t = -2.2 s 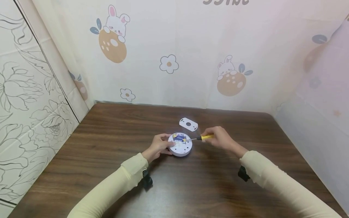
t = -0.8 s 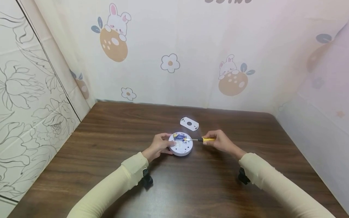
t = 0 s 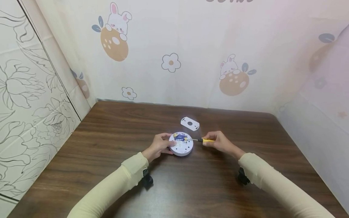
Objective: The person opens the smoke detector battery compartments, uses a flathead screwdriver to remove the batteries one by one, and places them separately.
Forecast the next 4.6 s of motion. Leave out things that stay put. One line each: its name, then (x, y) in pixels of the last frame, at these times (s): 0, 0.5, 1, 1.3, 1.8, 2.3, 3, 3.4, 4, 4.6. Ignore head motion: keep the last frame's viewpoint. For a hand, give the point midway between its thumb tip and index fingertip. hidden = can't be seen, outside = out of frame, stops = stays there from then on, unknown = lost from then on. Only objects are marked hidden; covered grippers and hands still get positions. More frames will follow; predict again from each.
yellow and black screwdriver: (202, 140) (202, 140) (202, 140) (203, 140) (204, 141) (208, 137) (214, 138) (214, 141) stops
right hand: (208, 144) (208, 143) (208, 143) (209, 144) (211, 144) (216, 140) (223, 143) (224, 145) stops

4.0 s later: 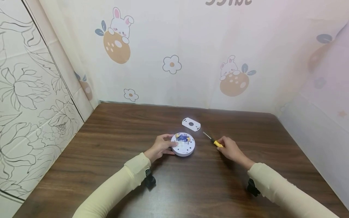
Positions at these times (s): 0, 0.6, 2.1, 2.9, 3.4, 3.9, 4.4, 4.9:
blue and yellow battery: (184, 139) (184, 139) (183, 139) (183, 139) (184, 136) (182, 129) (176, 124) (175, 126)
right hand: (224, 146) (224, 146) (191, 140) (191, 140) (192, 137) (189, 129) (184, 124) (182, 126)

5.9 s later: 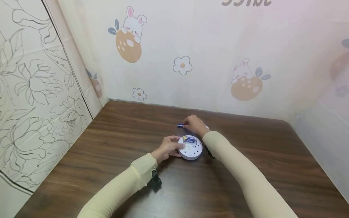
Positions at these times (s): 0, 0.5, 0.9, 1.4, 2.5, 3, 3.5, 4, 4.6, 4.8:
blue and yellow battery: (189, 139) (189, 139) (189, 139) (189, 139) (188, 139) (189, 137) (187, 128) (184, 120) (183, 122) (181, 124)
right hand: (188, 126) (189, 125) (192, 125) (194, 134) (193, 141) (193, 139) (192, 130) (190, 121) (188, 122) (187, 124)

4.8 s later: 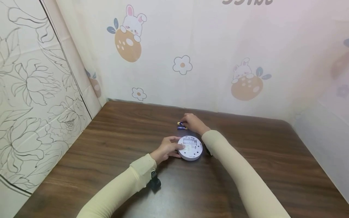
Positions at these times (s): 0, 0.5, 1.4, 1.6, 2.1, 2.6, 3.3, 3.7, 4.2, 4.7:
white oblong cover plate: (200, 128) (200, 128) (200, 128) (200, 128) (204, 129) (203, 128) (201, 129) (200, 129) (204, 129) (211, 132)
right hand: (187, 124) (186, 124) (198, 121) (202, 121) (205, 125) (204, 128) (203, 129) (204, 129) (207, 128) (210, 131)

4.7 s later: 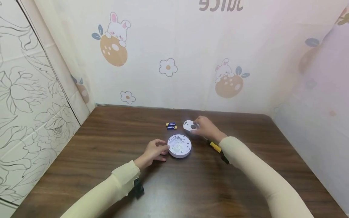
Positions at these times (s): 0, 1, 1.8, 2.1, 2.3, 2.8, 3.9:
white oblong cover plate: (192, 127) (182, 142) (178, 144) stops
left hand: (173, 146) (174, 146) (175, 147) (175, 146) (175, 146) (175, 146) (180, 144)
right hand: (197, 128) (188, 144) (183, 146) stops

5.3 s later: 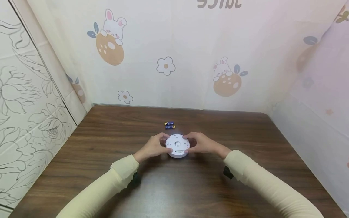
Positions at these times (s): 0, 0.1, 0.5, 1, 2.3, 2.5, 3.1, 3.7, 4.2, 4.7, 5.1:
round white smoke detector: (178, 146) (178, 146) (177, 146) (177, 146) (178, 146) (178, 146) (179, 143) (178, 140) stops
left hand: (176, 145) (176, 145) (176, 145) (176, 145) (174, 143) (174, 143) (175, 140) stops
right hand: (189, 145) (189, 146) (189, 146) (189, 147) (192, 146) (192, 146) (193, 144) (193, 140) (192, 140) (192, 135) (192, 139)

